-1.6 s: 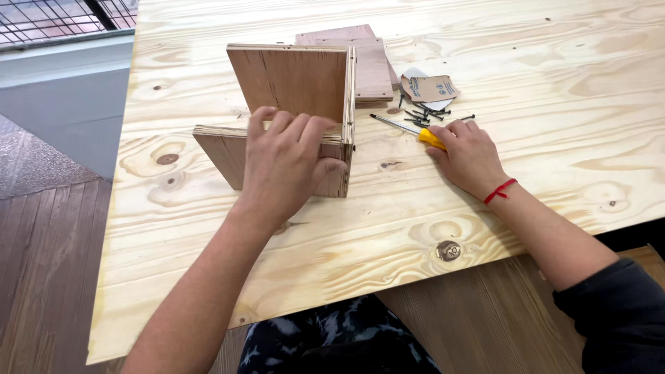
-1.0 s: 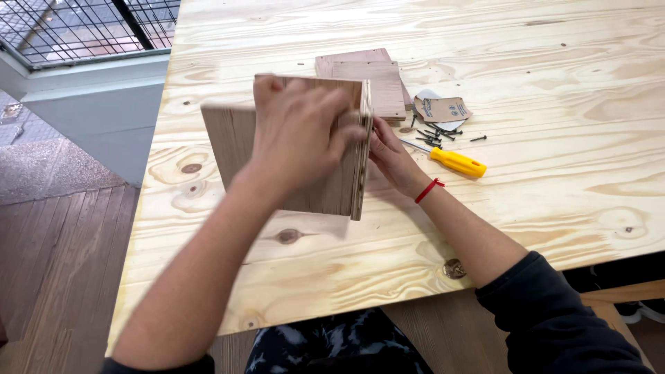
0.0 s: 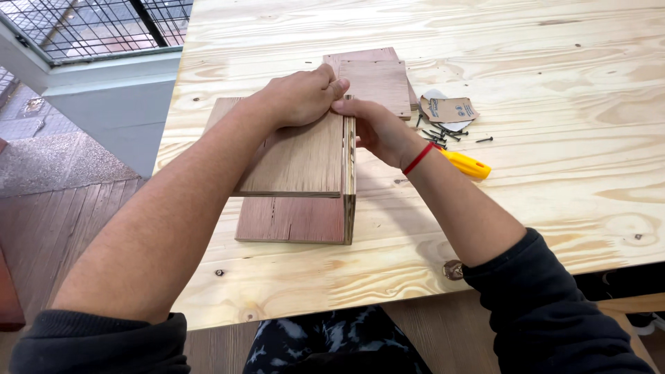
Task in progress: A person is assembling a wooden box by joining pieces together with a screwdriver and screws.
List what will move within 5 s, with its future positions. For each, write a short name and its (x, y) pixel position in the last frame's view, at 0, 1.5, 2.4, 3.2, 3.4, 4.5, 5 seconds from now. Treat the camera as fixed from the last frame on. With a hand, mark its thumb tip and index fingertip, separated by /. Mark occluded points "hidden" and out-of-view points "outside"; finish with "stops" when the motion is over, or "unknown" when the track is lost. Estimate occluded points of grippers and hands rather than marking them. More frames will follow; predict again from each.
U-shaped plywood box assembly: (296, 159) (302, 134) (304, 133) (300, 131) stops
left hand: (347, 80)/(329, 90) (358, 149)/(350, 157) (364, 157)/(356, 145) (361, 158)/(354, 146) stops
right hand: (334, 106)/(326, 111) (357, 81)/(358, 91) (396, 109)/(398, 102) (433, 135)/(435, 135) (436, 132)/(439, 134) (378, 161)/(375, 166) (375, 166)/(368, 160)

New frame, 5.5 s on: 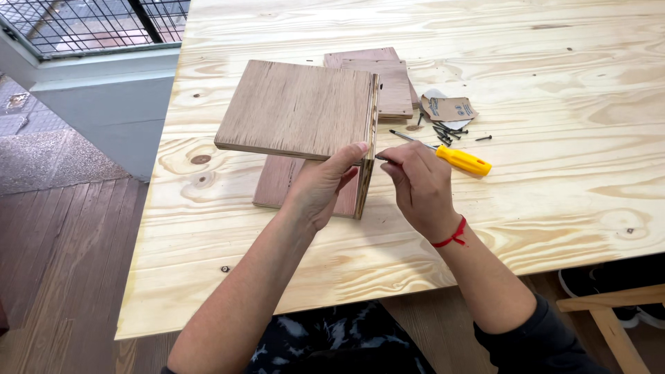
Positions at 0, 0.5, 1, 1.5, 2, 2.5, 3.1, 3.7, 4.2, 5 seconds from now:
yellow-handled screwdriver: (439, 152) (439, 152) (439, 152) (439, 152) (439, 150) (474, 162) (481, 180) (482, 176) (475, 177) (477, 166)
right hand: (384, 164)/(379, 157) (382, 165)/(382, 163) (386, 165)/(387, 163) (388, 161)/(387, 169) (420, 152)/(437, 136) (486, 170)/(486, 152) (492, 193)/(506, 172) (529, 191)/(548, 167) (516, 196)/(539, 166) (511, 187)/(521, 156)

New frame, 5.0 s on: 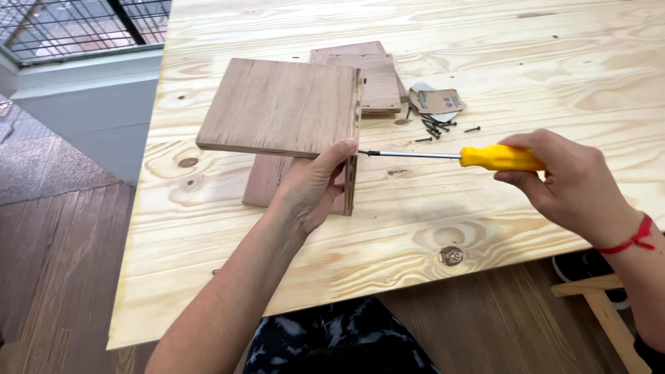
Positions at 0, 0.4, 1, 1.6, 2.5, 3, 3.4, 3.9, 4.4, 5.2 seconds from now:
left hand: (355, 144)/(345, 145) (361, 140)/(357, 138) stops
right hand: (499, 177)/(507, 145) (507, 157)/(519, 140) (504, 172)/(532, 112) (493, 181)/(525, 136) (512, 158)/(514, 121) (494, 189)/(514, 134) (497, 171)/(491, 173) (494, 162)/(499, 183) (503, 136)/(492, 157) (528, 168)/(527, 147)

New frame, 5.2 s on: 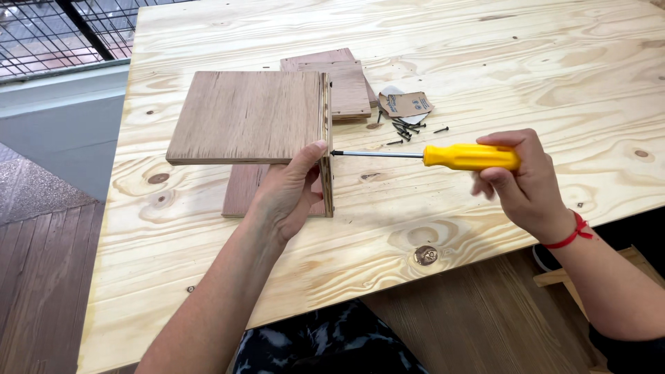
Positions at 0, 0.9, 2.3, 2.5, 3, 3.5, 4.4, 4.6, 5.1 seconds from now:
yellow-handled screwdriver: (428, 156) (428, 157) (384, 148) (401, 156) (401, 156) (401, 156) (401, 156) (401, 156) (386, 152)
left hand: (325, 145)/(323, 146) (324, 143)/(321, 144) (335, 140)/(313, 137) (337, 138)/(316, 136) (337, 137)/(318, 136) (336, 136)/(317, 134) (330, 139)/(313, 135) stops
right hand: (487, 166)/(486, 145) (476, 173)/(476, 147) (399, 155)/(399, 145) (397, 140)/(399, 138) (352, 114)/(349, 108) (349, 104)/(343, 109) (348, 106)/(346, 122) (344, 99)/(343, 132) (421, 170)/(418, 151)

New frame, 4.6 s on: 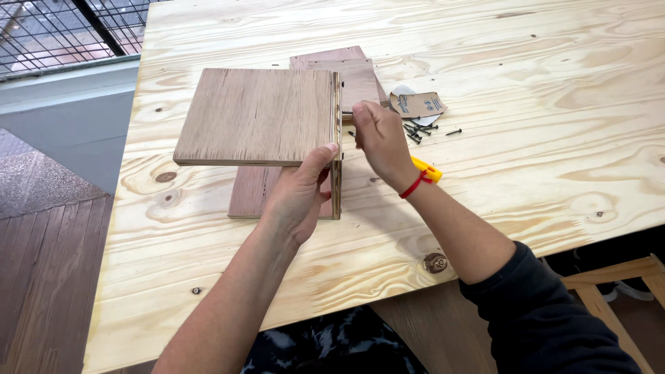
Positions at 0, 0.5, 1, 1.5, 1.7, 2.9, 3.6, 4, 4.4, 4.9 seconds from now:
yellow-handled screwdriver: (415, 162) (398, 155) (445, 119) (442, 116) (439, 116) (442, 104) (428, 110) (431, 105) (426, 114) (427, 107)
left hand: (343, 143)/(323, 139) (344, 146)/(322, 140) (336, 148)/(332, 150) (337, 150)/(333, 149) (337, 150)/(335, 150) (345, 148)/(319, 147) (339, 145)/(314, 146) stops
right hand: (357, 101)/(355, 134) (434, 174)/(431, 154) (496, 124)/(492, 111) (493, 121)/(490, 108) (490, 120)/(487, 106) (468, 110)/(500, 74) (472, 89)/(464, 90) (463, 110)/(471, 90) (455, 120)/(464, 89) (470, 94)/(460, 100)

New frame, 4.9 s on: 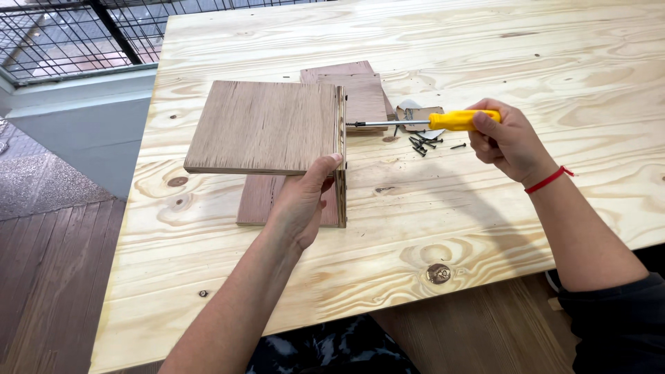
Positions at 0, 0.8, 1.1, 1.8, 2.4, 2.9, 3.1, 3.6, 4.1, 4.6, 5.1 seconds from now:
left hand: (350, 156)/(323, 157) (340, 159)/(337, 159) (342, 158)/(341, 159) (338, 158)/(339, 158) stops
right hand: (475, 110)/(465, 115) (460, 113)/(466, 133) (457, 138)/(468, 117) (460, 140)/(466, 112) (455, 118)/(471, 129) (458, 147)/(468, 128) (461, 136)/(468, 131) (456, 124)/(451, 142) (461, 133)/(460, 130) (453, 121)/(461, 141) (447, 150)/(445, 128)

